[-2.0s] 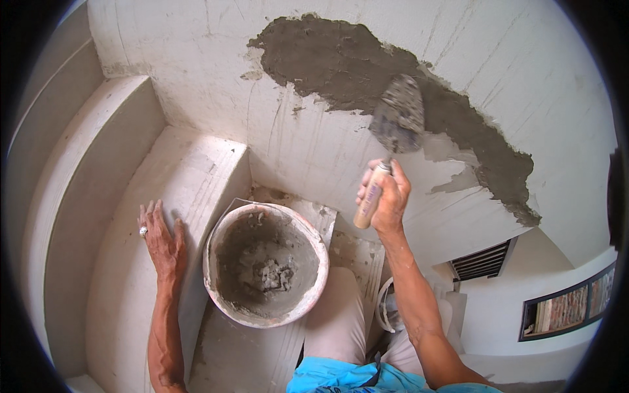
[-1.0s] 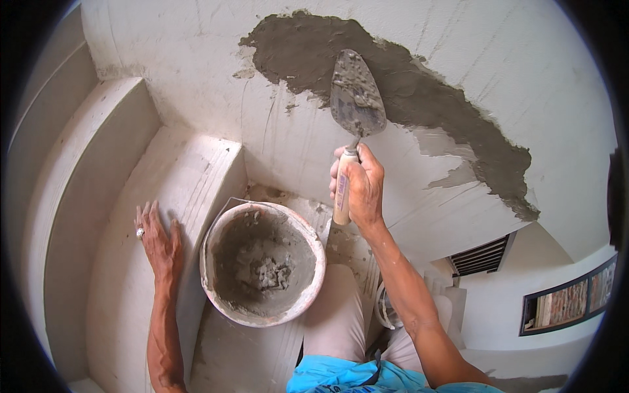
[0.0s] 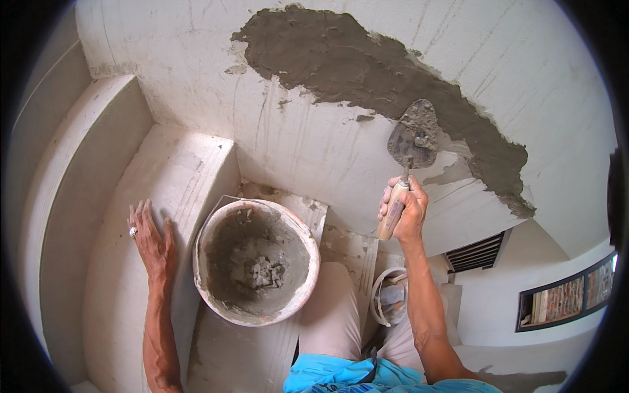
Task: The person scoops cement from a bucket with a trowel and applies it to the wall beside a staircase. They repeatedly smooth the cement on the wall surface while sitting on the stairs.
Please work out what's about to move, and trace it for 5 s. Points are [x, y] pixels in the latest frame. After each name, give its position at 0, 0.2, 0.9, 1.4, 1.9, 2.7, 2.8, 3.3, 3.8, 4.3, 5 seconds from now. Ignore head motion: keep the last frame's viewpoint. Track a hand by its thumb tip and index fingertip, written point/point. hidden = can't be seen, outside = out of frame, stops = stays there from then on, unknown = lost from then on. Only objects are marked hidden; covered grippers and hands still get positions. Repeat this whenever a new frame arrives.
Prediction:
wooden-handled trowel: [408, 165] [380, 139] [383, 131] [385, 135] [389, 143] [390, 128] [410, 147] [332, 113] [341, 117] [348, 118] [343, 105]
right hand: [401, 189]/[389, 181] [378, 171]/[366, 164] [379, 162]/[368, 156] [382, 169]/[370, 161] [385, 170]/[373, 165] [389, 162]/[377, 154] [399, 172]/[388, 163] [329, 141]/[320, 140] [335, 142]/[326, 139] [340, 147]/[332, 140] [337, 132]/[327, 128]

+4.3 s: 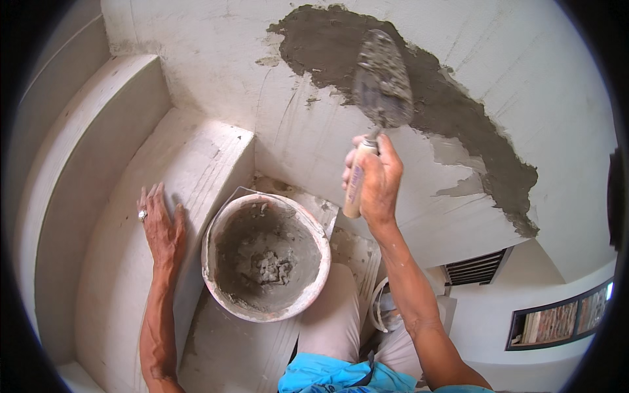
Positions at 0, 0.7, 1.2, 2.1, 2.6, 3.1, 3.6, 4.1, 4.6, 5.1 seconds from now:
wooden-handled trowel: [377, 123] [374, 109] [346, 108] [389, 140] [394, 149] [385, 151] [393, 153] [407, 158] [443, 155] [423, 153]
right hand: [367, 151]/[358, 143] [365, 135]/[355, 131] [338, 136]/[328, 133] [362, 160]/[354, 154] [378, 169]/[372, 163] [376, 175]/[369, 169] [387, 180]/[379, 174] [405, 189]/[396, 183] [445, 183]/[449, 184] [427, 183]/[430, 186]

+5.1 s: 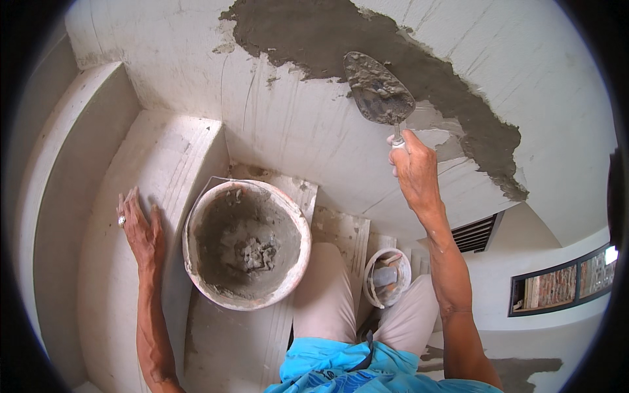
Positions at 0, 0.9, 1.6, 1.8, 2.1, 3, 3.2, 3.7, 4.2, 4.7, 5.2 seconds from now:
wooden-handled trowel: [393, 121] [396, 136] [420, 155] [386, 134] [416, 154] [369, 121] [354, 107] [363, 116] [387, 117] [405, 160] [431, 159]
right hand: [401, 151]/[405, 154] [384, 161]/[385, 160] [391, 172]/[391, 166] [370, 162]/[371, 157] [394, 170]/[394, 167] [356, 152]/[358, 152] [346, 140]/[351, 140] [352, 146]/[355, 147] [373, 145]/[372, 143] [393, 185]/[391, 180] [418, 182]/[416, 178]

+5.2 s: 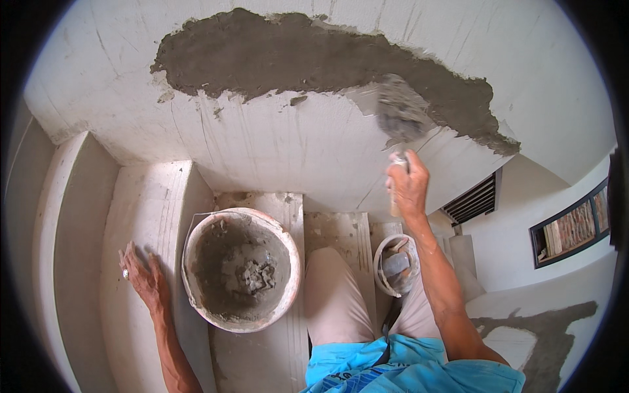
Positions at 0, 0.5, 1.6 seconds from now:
wooden-handled trowel: [402, 140] [423, 151] [343, 111]
right hand: [395, 166]/[392, 163] [410, 172]/[406, 169] [364, 143]/[367, 138]

